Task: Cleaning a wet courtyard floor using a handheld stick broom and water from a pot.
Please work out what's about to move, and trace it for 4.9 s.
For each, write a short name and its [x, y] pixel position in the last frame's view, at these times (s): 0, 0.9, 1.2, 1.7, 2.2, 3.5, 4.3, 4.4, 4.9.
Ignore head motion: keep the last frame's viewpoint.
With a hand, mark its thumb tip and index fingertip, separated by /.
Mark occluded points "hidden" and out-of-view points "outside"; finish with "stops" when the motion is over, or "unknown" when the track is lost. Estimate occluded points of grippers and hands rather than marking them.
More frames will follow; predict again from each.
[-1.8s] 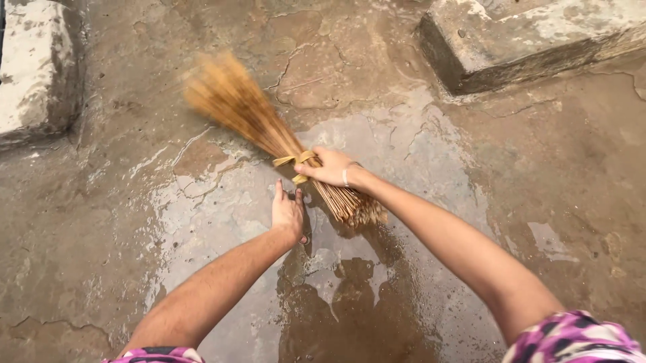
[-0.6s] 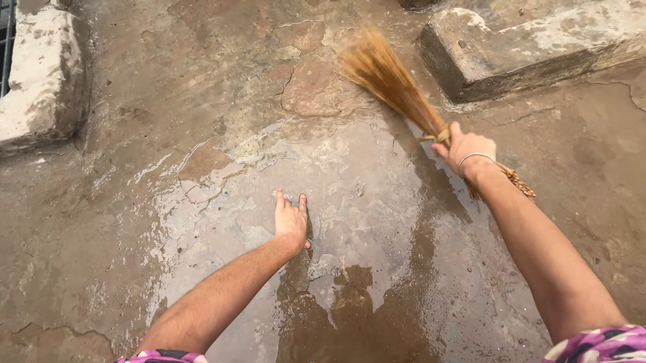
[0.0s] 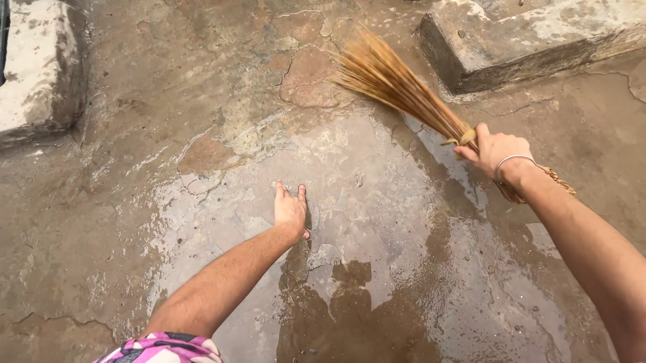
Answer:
straw stick broom: [444, 121] [388, 132] [382, 137] [365, 107] [268, 125] [476, 105] outside outside [637, 181]
left hand: [305, 239]/[301, 183] [305, 238]/[302, 182] [304, 240]/[300, 183] [305, 239]/[300, 184] [303, 241]/[297, 184] [290, 212]/[300, 197] [382, 214]/[375, 182] [379, 213]/[373, 185] [356, 129]/[354, 101]
right hand: [452, 157]/[477, 149] [384, 167]/[404, 162] [407, 165]/[421, 149] [368, 136]/[390, 130] [300, 147]/[296, 122] [478, 145]/[504, 134] outside [625, 229]/outside [410, 115]/[416, 104]

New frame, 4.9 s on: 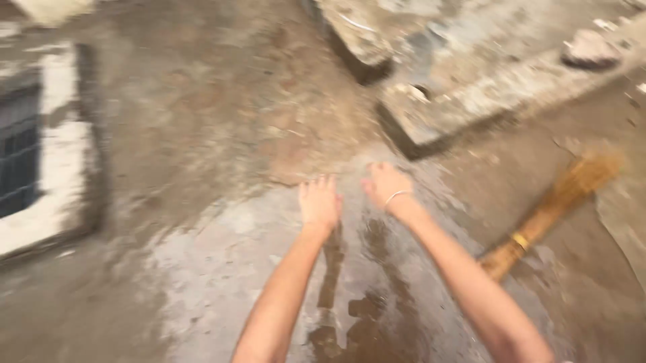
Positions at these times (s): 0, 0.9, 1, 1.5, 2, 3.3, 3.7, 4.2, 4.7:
left hand: [333, 198]/[328, 176] outside outside outside outside outside outside outside outside
right hand: [372, 183]/[376, 173] outside outside outside outside unknown

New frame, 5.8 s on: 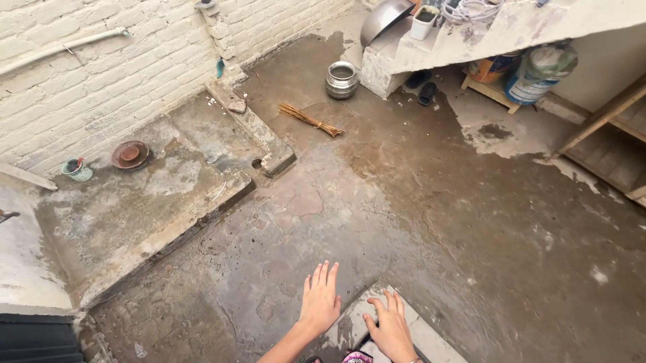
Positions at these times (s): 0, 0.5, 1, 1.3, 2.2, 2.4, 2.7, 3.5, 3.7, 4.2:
left hand: [337, 300]/[333, 267] [359, 211]/[345, 184] [367, 156]/[355, 134] [357, 126]/[346, 107] [360, 57]/[346, 46] [350, 49]/[337, 39] [344, 25]/[331, 16] outside outside outside
right hand: [366, 317]/[370, 301] [408, 211]/[407, 200] [417, 161]/[417, 156] [412, 129]/[414, 125] [393, 44]/[391, 42] [385, 33]/[383, 32] [372, 16]/[371, 15] outside outside outside

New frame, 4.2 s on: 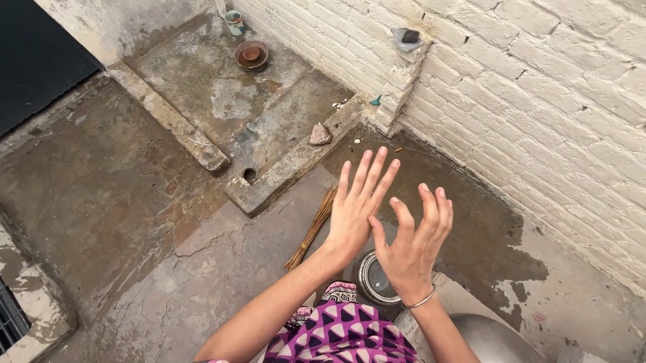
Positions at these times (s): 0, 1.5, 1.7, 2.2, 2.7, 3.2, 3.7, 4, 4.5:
left hand: [372, 202]/[392, 158] [324, 191]/[324, 178] [322, 189]/[324, 187] [340, 190]/[323, 192] [331, 199]/[329, 197] [322, 194]/[323, 196] [328, 194]/[328, 197] stops
right hand: [370, 220]/[397, 200] [316, 218]/[338, 200] [315, 211]/[339, 192] [325, 220]/[322, 214] [325, 222]/[325, 216] [306, 248]/[307, 240] [309, 246]/[323, 230] [314, 248]/[322, 233] [320, 244]/[329, 235]

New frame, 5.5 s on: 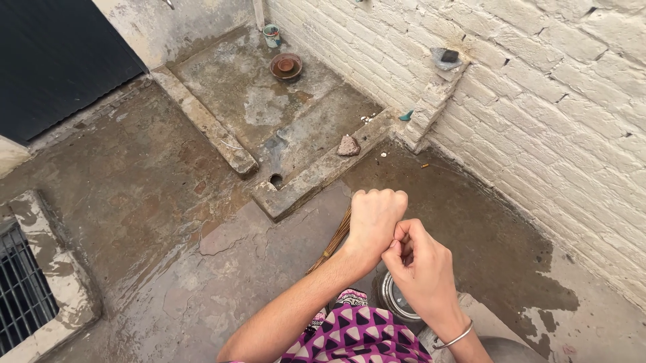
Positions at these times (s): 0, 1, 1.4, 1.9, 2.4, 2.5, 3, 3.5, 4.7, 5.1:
brass tap knob: hidden hidden hidden outside outside outside outside [179, 5] outside outside
left hand: [392, 218]/[392, 214] [275, 220]/[279, 219] [185, 185]/[185, 186] [103, 120]/[103, 119] [68, 39]/[69, 38] [69, 23]/[69, 22] outside [180, 13]/[186, 9] [180, 5]/[174, 5] [157, 12]/[171, 12]
right hand: [391, 245]/[397, 240] [315, 219]/[318, 214] [223, 167]/[223, 162] [137, 79]/[135, 74] outside outside outside [185, 18]/[189, 12] [188, 45]/[190, 51] [189, 47]/[191, 53]

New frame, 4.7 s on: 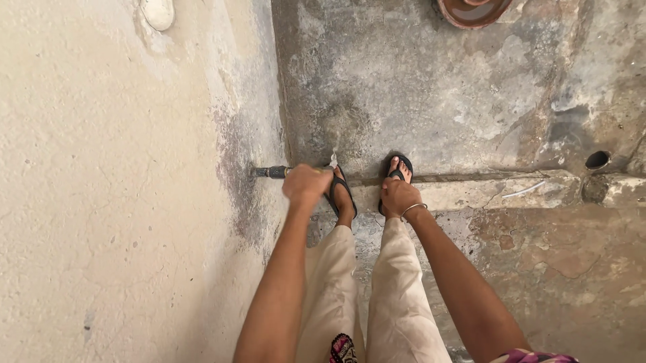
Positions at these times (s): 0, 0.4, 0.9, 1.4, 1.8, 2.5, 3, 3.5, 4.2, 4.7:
left hand: [322, 167]/[323, 183] [346, 234]/[346, 202] [302, 175]/[320, 193] [314, 170]/[328, 169] [300, 176]/[312, 173] [277, 162]/[295, 173] [282, 161]/[294, 171] [295, 170]/[309, 180] [302, 166]/[327, 181] [363, 181]/[371, 183]
right hand: [384, 188]/[388, 187] [387, 188]/[392, 187] [335, 157]/[326, 163] [330, 179]/[323, 185] [358, 167]/[351, 167] [430, 194]/[432, 193] [422, 203]/[427, 200] [410, 194]/[414, 197] [399, 185]/[402, 185] [365, 177]/[359, 177]

